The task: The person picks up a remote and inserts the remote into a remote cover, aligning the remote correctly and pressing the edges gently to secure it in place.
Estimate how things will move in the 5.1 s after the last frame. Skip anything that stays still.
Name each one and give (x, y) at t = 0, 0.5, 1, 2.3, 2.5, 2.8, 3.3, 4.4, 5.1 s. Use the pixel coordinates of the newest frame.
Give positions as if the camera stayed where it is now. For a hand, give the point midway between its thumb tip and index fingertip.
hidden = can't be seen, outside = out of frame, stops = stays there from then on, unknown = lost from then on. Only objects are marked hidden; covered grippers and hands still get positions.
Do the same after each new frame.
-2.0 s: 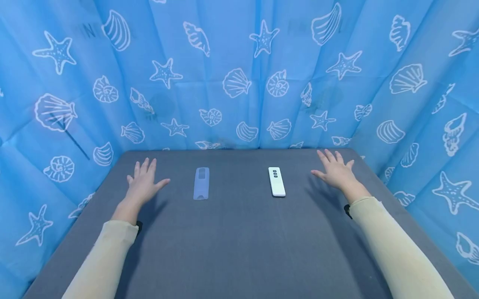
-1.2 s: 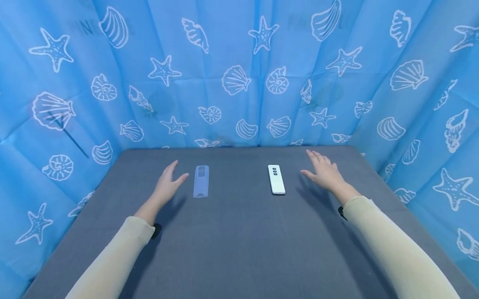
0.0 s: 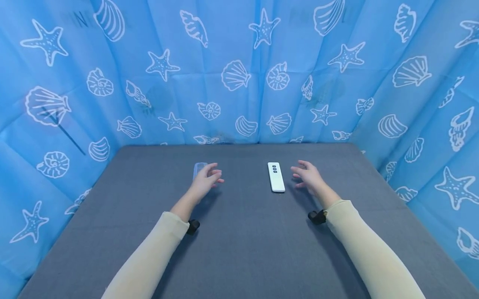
white remote control: (276, 177) (276, 177) (276, 177) (276, 177) (276, 177) (276, 177) (277, 178) (274, 169) (269, 163)
left hand: (223, 168) (240, 173) (250, 175) (270, 179) (273, 181) (276, 183) (279, 187) (273, 177) (267, 172)
right hand: (301, 164) (299, 168) (296, 170) (289, 177) (287, 178) (287, 178) (286, 179) (283, 173) (279, 165)

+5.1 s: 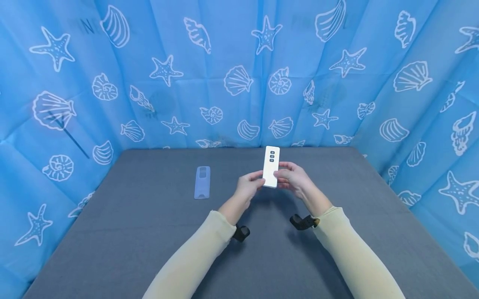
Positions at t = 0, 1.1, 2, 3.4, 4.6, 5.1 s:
white remote control: (271, 167) (261, 162) (256, 162) (242, 163) (247, 166) (249, 167)
left hand: (269, 175) (258, 172) (253, 171) (207, 174) (202, 181) (206, 181)
right hand: (281, 168) (273, 159) (268, 155) (253, 157) (259, 160) (260, 160)

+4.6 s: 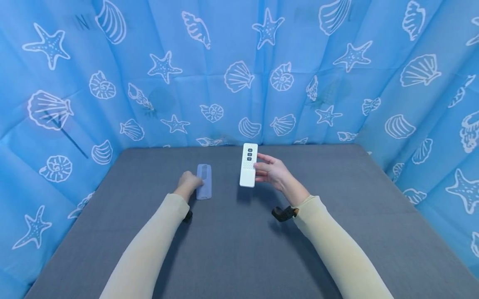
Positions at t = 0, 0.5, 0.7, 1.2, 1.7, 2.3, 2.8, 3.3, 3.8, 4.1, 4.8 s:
left hand: (202, 181) (207, 180) (207, 181) (205, 182) (222, 168) (249, 175) (253, 172) (253, 169) (255, 171) (254, 170) (251, 177)

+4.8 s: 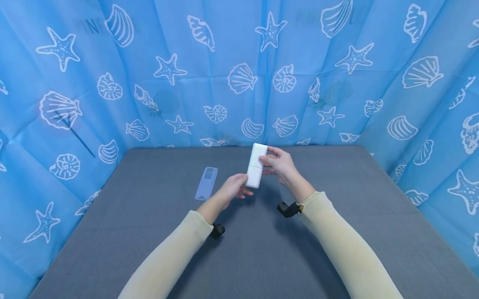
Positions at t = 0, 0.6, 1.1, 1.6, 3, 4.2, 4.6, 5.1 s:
white remote control: (256, 165) (255, 168) (255, 168) (257, 169) (259, 166) (260, 158) (259, 150) (260, 147)
translucent remote cover: (207, 184) (207, 184) (207, 184) (207, 184) (217, 178) (241, 177) (247, 179) (249, 179)
left hand: (254, 176) (229, 177) (207, 174) (205, 180) (218, 174) (241, 164) (246, 164) (250, 163)
right hand: (267, 151) (267, 152) (267, 153) (268, 155) (271, 151) (272, 145) (274, 138) (276, 136)

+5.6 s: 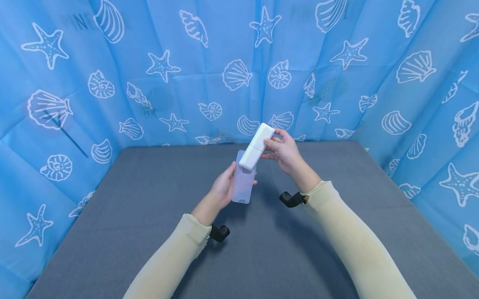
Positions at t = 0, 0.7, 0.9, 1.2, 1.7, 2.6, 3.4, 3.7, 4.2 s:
white remote control: (257, 147) (254, 148) (256, 147) (257, 149) (257, 152) (258, 156) (257, 158) stops
translucent remote cover: (244, 178) (242, 179) (239, 178) (232, 175) (232, 174) (232, 173) (235, 174) stops
right hand: (271, 135) (269, 135) (270, 133) (269, 137) (268, 138) (269, 141) (268, 143) (264, 144) (265, 146)

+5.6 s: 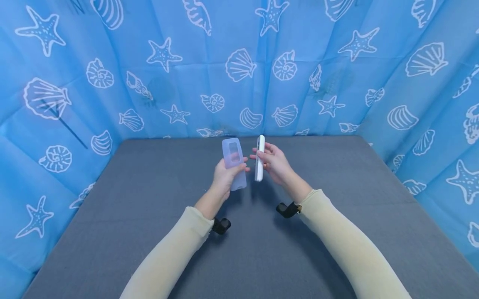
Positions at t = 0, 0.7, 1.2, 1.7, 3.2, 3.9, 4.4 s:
left hand: (246, 158) (228, 145) (232, 153) (230, 153) (236, 152) (238, 154) (240, 156)

